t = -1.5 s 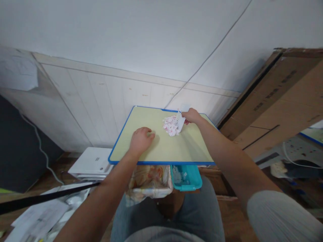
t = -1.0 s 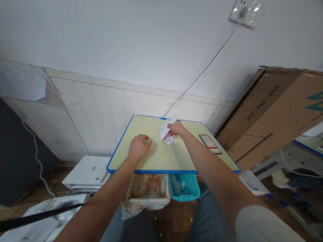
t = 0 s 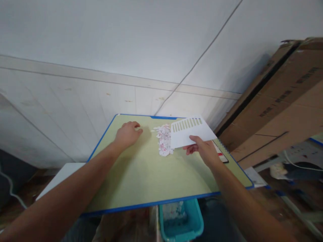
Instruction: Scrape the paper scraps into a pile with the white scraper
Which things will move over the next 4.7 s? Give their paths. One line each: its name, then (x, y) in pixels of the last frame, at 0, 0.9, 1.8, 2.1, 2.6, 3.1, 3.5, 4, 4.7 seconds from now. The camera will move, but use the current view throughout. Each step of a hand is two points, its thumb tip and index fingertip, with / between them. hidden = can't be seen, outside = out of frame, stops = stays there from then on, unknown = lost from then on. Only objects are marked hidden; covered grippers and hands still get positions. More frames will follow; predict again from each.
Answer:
white slotted scraper: (190, 132) (190, 162) (182, 174) (202, 155) (182, 133) (182, 138) (177, 140) (172, 161) (172, 154)
small white paper scrap: hidden hidden hidden hidden hidden (159, 168) (159, 169) (172, 193) (170, 191)
right hand: (186, 135)/(185, 141) (186, 169)/(189, 188) (180, 184)/(182, 186) (192, 160)/(197, 159) (176, 143)/(180, 152) (175, 149)/(178, 159) (172, 156)/(176, 165) (175, 172)/(181, 175) (172, 164)/(180, 170)

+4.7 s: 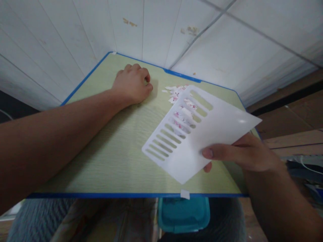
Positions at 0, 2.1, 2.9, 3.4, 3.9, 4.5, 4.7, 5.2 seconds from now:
white slotted scraper: (196, 132) (225, 99) (204, 117) (197, 124) (190, 141) (206, 113) (197, 125) (189, 140)
small white paper scrap: hidden hidden (175, 160) (179, 175) (189, 198) hidden hidden hidden
small white paper scrap: hidden hidden hidden hidden hidden (178, 162) (181, 175) (190, 197)
left hand: (148, 83)/(150, 83) (149, 88)/(151, 82) (149, 86)/(150, 84) (154, 87)/(150, 84) stops
right hand: (196, 150)/(205, 161) (203, 115)/(207, 131) (194, 134)/(201, 142) (193, 146)/(202, 151) (197, 163)/(205, 166) (199, 131)/(206, 137) (194, 145)/(201, 147) (196, 162)/(202, 164)

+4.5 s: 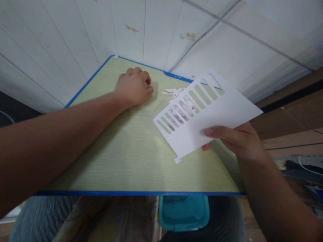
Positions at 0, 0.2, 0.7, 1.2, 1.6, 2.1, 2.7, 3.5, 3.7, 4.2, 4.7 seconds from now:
white slotted scraper: (204, 114) (196, 126) (188, 140) (205, 117) (186, 148) (193, 127) (219, 107) (205, 103) (208, 93) (196, 100) (195, 101)
pile of paper scraps: (180, 106) (180, 106) (180, 106) (180, 106) (180, 106) (180, 106) (175, 109) (174, 97) (176, 105) (176, 95) (176, 95)
small white paper scrap: (178, 161) (180, 173) (189, 194) (189, 194) (189, 195) hidden hidden hidden hidden hidden hidden
right hand: (197, 131)/(204, 137) (193, 144)/(200, 146) (195, 160)/(201, 162) (201, 136)/(204, 135) (196, 162)/(201, 164) (197, 141)/(201, 149) (201, 119)/(203, 134) (191, 113)/(195, 131) (192, 107)/(196, 126) (181, 114)/(188, 130) (181, 115)/(186, 131)

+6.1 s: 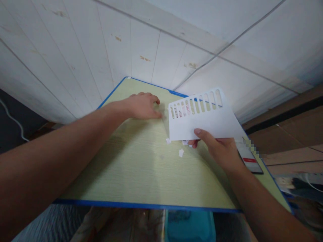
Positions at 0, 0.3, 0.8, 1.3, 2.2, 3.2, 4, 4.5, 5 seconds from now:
white slotted scraper: (203, 118) (205, 117) (208, 115) (201, 120) hidden (179, 147) (187, 135) (219, 121) (206, 126)
pile of paper scraps: (183, 112) (183, 112) (185, 125) (183, 121) stops
left hand: (163, 117)/(160, 104) (167, 135)/(168, 111) (166, 141)/(172, 115) (155, 105)/(156, 100) (155, 105)/(155, 101) (156, 107)/(158, 101) (156, 106)/(157, 101) stops

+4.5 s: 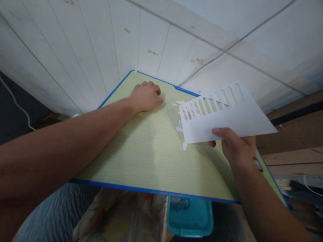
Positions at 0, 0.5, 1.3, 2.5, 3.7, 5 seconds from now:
white slotted scraper: (223, 116) (210, 120) (187, 150) (220, 108) (191, 154) (216, 109)
pile of paper scraps: (188, 114) (188, 114) (188, 114) (188, 114) (188, 114) (190, 120)
right hand: (208, 127)/(213, 135) (199, 133)/(204, 135) (193, 166)/(198, 164) (204, 118)/(205, 127) (202, 170)/(198, 163) (201, 120)/(207, 133)

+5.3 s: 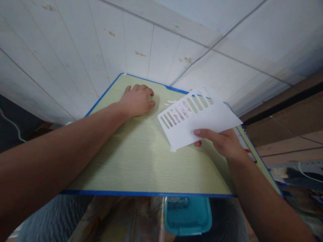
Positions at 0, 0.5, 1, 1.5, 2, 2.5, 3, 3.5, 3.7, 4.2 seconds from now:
white slotted scraper: (196, 118) (191, 128) (184, 152) (193, 123) (210, 111) (199, 121) (183, 145) (183, 148) (182, 145) (181, 143)
right hand: (190, 130)/(196, 136) (189, 140)/(192, 139) (194, 168)/(192, 160) (194, 134)/(195, 133) (201, 124)/(207, 128) (198, 133)/(200, 133) (191, 158)/(194, 154) (192, 162)/(192, 157) (189, 158)/(191, 155) (188, 156)/(189, 153)

